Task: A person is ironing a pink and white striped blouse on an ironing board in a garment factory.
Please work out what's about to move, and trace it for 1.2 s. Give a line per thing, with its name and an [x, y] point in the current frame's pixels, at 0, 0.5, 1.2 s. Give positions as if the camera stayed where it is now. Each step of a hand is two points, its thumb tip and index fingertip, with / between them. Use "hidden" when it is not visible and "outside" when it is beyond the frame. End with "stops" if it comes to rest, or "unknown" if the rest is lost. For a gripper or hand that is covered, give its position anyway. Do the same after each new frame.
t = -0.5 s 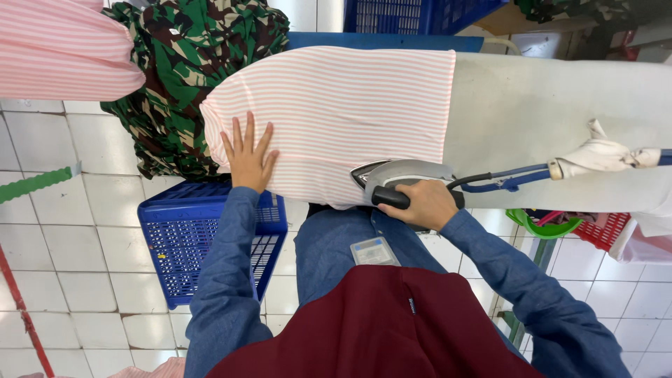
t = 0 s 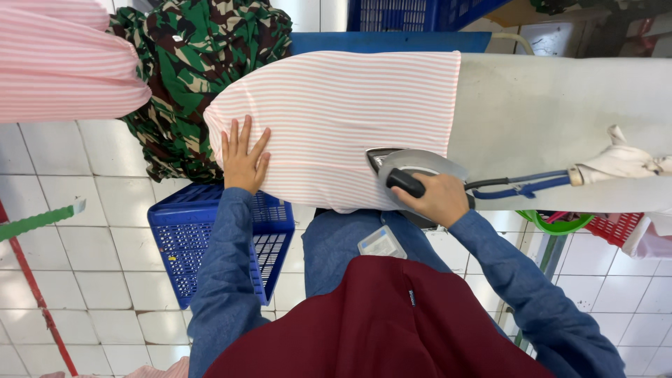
grey steam iron with black handle: [417, 182] [450, 176] [519, 141]
left hand: [272, 156]/[274, 132] [446, 76]/[467, 64] [276, 73]/[271, 55]
right hand: [397, 193]/[417, 199] [442, 179]/[451, 200] [524, 133]/[531, 153]

